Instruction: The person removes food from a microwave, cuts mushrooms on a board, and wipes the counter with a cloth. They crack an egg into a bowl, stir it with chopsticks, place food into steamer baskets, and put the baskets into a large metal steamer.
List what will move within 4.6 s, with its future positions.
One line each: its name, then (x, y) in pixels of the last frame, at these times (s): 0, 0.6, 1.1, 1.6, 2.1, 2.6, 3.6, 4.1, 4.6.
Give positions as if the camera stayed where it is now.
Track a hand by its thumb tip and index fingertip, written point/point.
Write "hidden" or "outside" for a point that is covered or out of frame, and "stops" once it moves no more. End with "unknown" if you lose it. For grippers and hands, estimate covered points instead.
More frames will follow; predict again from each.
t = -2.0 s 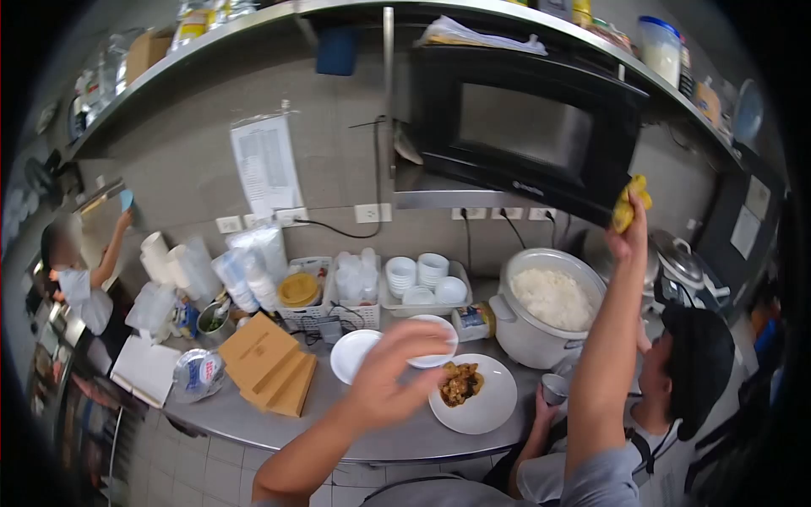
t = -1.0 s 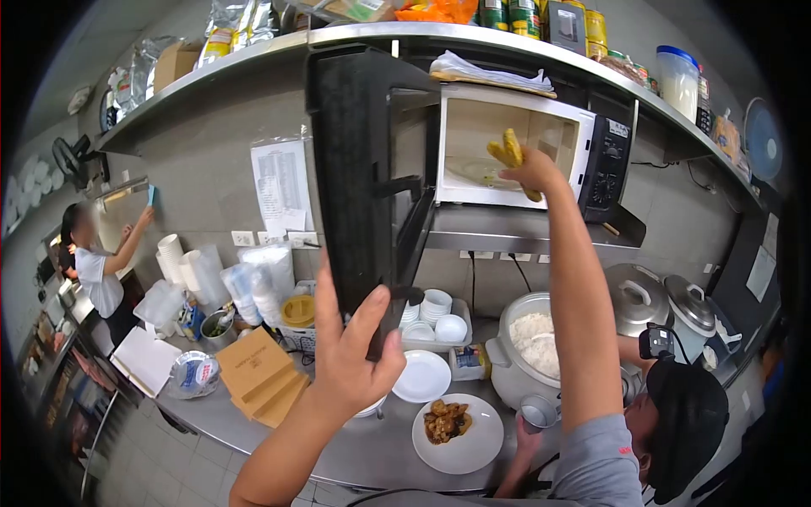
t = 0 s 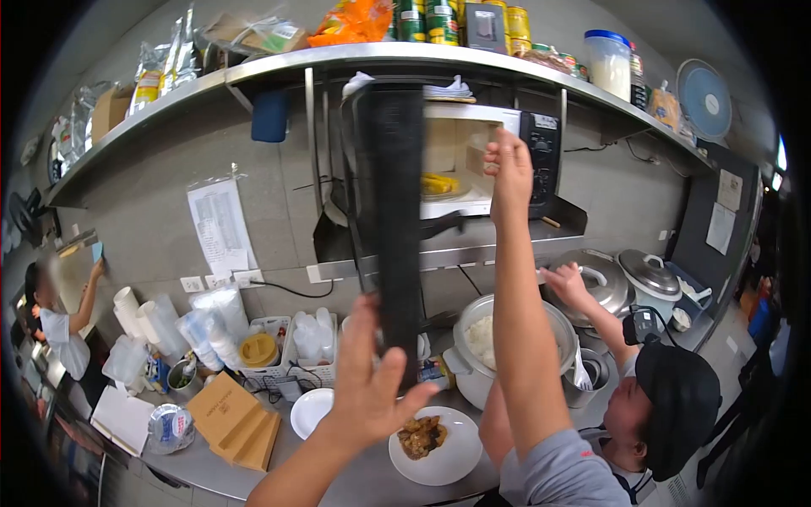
black microwave door: (387, 222) (436, 166) (436, 167) (436, 167) (436, 167) hidden hidden hidden hidden
left hand: (431, 380)/(408, 330) (467, 256)/(450, 214) (457, 262)/(446, 223) (421, 301)/(420, 265) outside unknown
right hand: (505, 137)/(496, 131) (537, 181)/(543, 194) (541, 179)/(533, 196) (541, 178)/(527, 194) (532, 193)/(531, 176) outside unknown

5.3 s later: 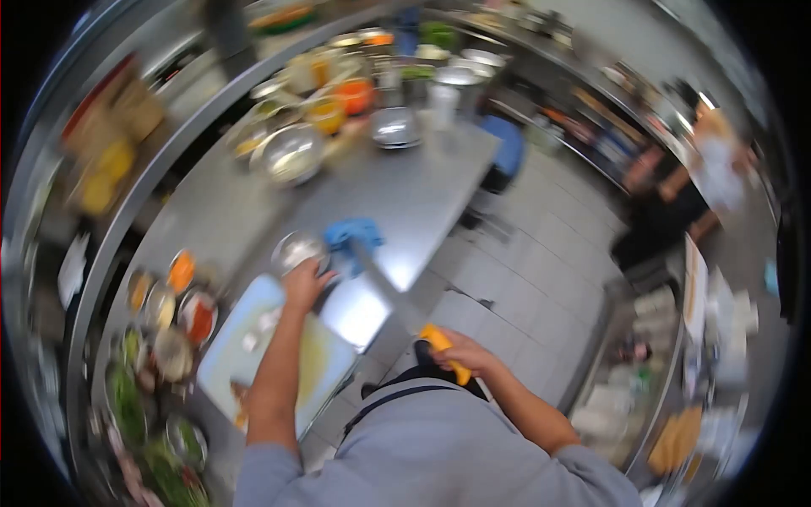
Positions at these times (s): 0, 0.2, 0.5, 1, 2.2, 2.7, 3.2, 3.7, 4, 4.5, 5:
long knife with orange handle: (403, 311) (385, 269) (408, 250) (386, 283) (329, 331) (324, 331) (309, 327) (302, 329) (309, 323) (277, 334) (273, 333)
dark mushroom: hidden hidden (303, 259) hidden (286, 342) (290, 333) (287, 339) stops
white food ball: (275, 316) (275, 316) (275, 316) (275, 313) (241, 365) stops
left hand: (334, 271)/(316, 269) (330, 269)/(311, 264) (319, 258)/(301, 262) (304, 321)/(292, 327) (289, 338)/(287, 341) (291, 335)/(286, 333) (286, 338)/(284, 334) (284, 336)/(283, 334) (282, 335)/(280, 334) (278, 340)/(274, 337) (279, 342)/(276, 341)
right hand: (437, 355)/(424, 334) (426, 316)/(417, 287) (462, 287)/(451, 263) (437, 318)/(427, 303) (370, 344)/(363, 328) (368, 345)/(360, 335) (347, 337)/(338, 329) (339, 335)/(336, 330) (327, 336)/(327, 330) (316, 343)/(316, 332) (310, 339)/(307, 327)

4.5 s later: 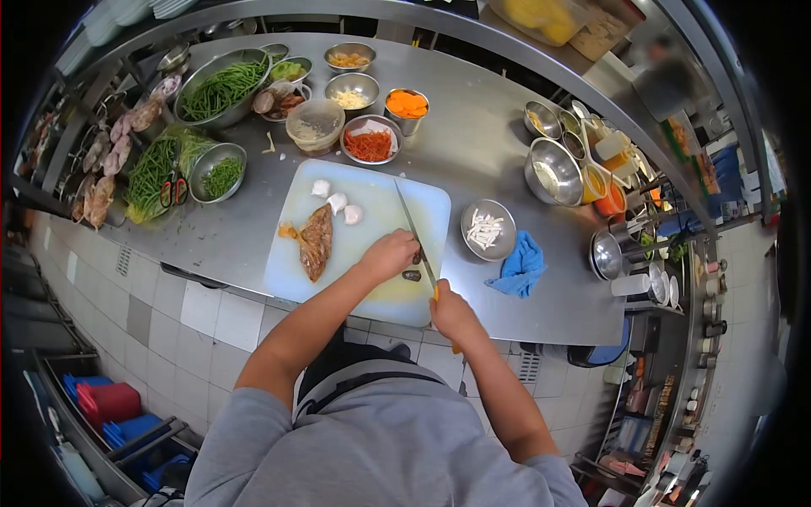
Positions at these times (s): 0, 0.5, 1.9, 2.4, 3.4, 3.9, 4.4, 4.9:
long knife with orange handle: (421, 251) (419, 246) (424, 253) (420, 266) (409, 259) (409, 266) (408, 264) (416, 261)
dark mushroom: (412, 275) (412, 275) (413, 276) (405, 273) (410, 273) (411, 272) (409, 271) (399, 262)
left hand: (412, 253)/(414, 248) (410, 254)/(410, 252) (407, 275)/(410, 269) (401, 274)/(405, 269) (402, 273)/(401, 271) (400, 271)/(398, 271) (399, 273)/(398, 271) (391, 259)/(393, 252)
right hand: (432, 296)/(440, 288) (433, 288)/(440, 278) (438, 295)/(447, 282) (432, 316)/(441, 307) (417, 309)/(426, 300) (418, 306)/(428, 298) (413, 305)/(424, 296) (421, 298)/(432, 288)

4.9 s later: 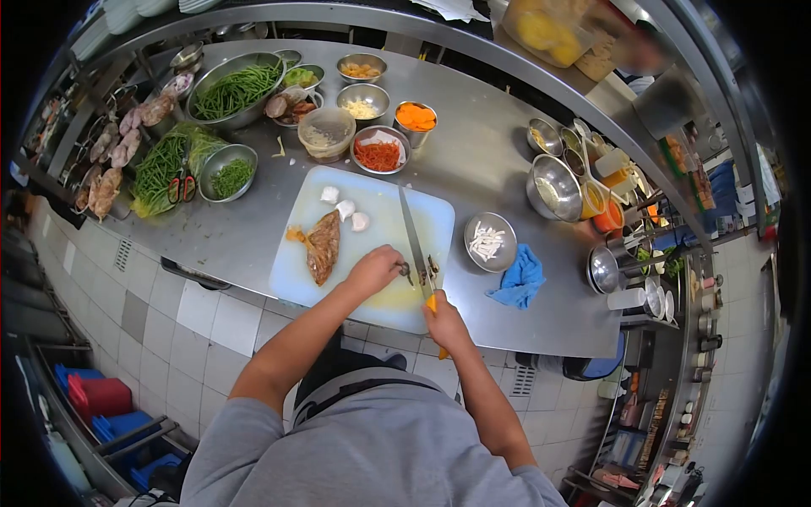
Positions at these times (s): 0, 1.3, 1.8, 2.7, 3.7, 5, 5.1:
long knife with orange handle: (421, 269) (412, 266) (420, 261) (449, 264) (427, 293) (444, 297) (442, 297)
dark mushroom: (404, 269) (413, 274) (419, 274) (432, 280) (440, 278) (420, 278) (417, 276)
left hand: (397, 265)/(399, 259) (405, 270)/(404, 268) (403, 268)/(413, 255) (415, 291)/(431, 272) (432, 281)/(440, 234) (441, 273)/(432, 245) (438, 271)/(432, 245)
right hand: (425, 304)/(435, 295) (416, 303)/(426, 293) (421, 300)/(429, 294) (449, 293)/(454, 288) (455, 315)/(463, 296) (453, 325)/(454, 329) (448, 327)/(452, 332)

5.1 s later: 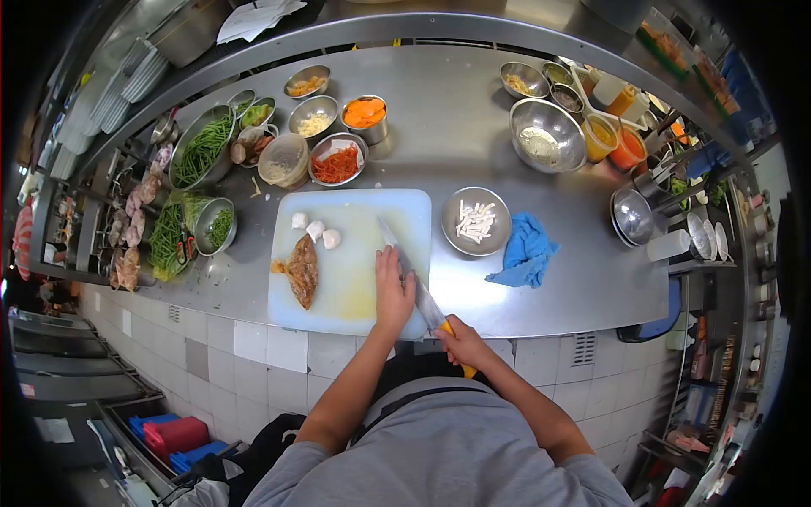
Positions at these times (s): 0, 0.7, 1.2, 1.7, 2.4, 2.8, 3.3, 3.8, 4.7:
long knife with orange handle: (424, 298) (488, 245) (508, 240) (577, 264) (491, 263) (403, 279) (477, 338) (452, 274) (434, 257)
dark mushroom: (402, 266) (476, 218) (465, 220) (465, 220) (465, 220) (465, 220) (465, 220) hidden hidden
dark mushroom: (404, 278) (478, 229) (467, 233) (467, 233) (467, 233) (467, 233) (467, 233) hidden hidden
blue cloth: (526, 252) (526, 252) (526, 252) (527, 252) (409, 250) (437, 324) (335, 267) (396, 319) (560, 287)
left hand: (410, 272)/(394, 247) (482, 207)/(486, 187) (476, 223)/(480, 219) (524, 292)/(535, 275) (403, 272)/(400, 257) (416, 341)/(424, 321) (329, 266)/(328, 244) (381, 318)/(376, 296) (514, 333)/(507, 310)
right hand: (436, 329)/(444, 333) (500, 284)/(505, 283) (516, 273)/(516, 269) (568, 308)/(567, 306) (490, 309)/(489, 305) (445, 349)/(455, 334) (492, 388)/(503, 378) (447, 312)/(457, 289) (566, 300)/(570, 269)

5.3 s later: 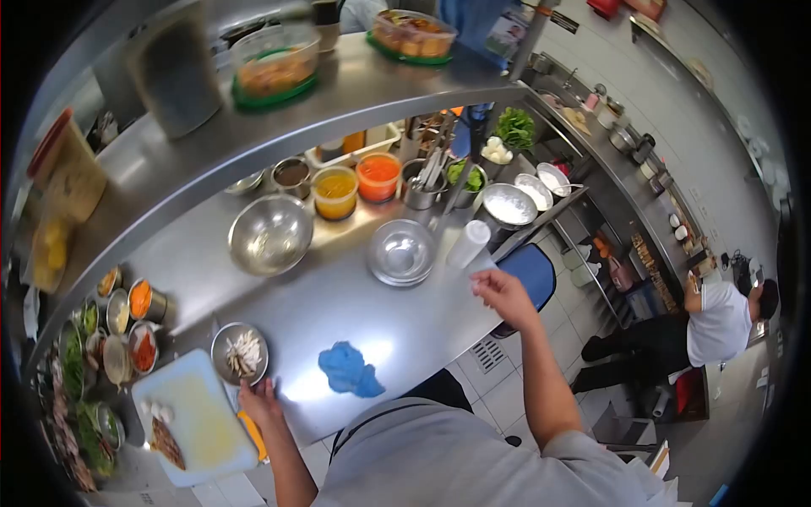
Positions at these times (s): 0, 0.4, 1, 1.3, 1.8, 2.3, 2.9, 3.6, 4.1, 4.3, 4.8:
blue cloth: (350, 369) (350, 369) (350, 369) (350, 369) (350, 369) (350, 369) (350, 369) (350, 369) (333, 379) (334, 376) (327, 379)
small steel bowl with white strips: (239, 354) (292, 338) (396, 302) (400, 319) (396, 349) (394, 363) (383, 320) (320, 358) (219, 318) (195, 277) (195, 277)
handful of chopped green onions: hidden hidden hidden hidden hidden hidden hidden (306, 372) (222, 329) (197, 285) (197, 285)
left hand: (239, 376)/(245, 374) (299, 367)/(293, 360) (396, 336)/(390, 338) (401, 352)/(401, 357) (399, 377)/(402, 385) (399, 389)/(400, 395) (376, 353)/(374, 357) (313, 374)/(309, 378) (230, 343)/(226, 341) (241, 329)/(233, 321) (318, 377)/(313, 373)
right hand: (473, 284)/(471, 278) (516, 132)/(513, 125) (449, 119)/(448, 119) (446, 122)/(445, 121) (440, 120)/(440, 119) (452, 114)/(452, 113) (534, 136)/(529, 128) (331, 349)/(322, 347) (341, 394)/(316, 380) (344, 378)/(324, 364) (311, 210)/(311, 201)

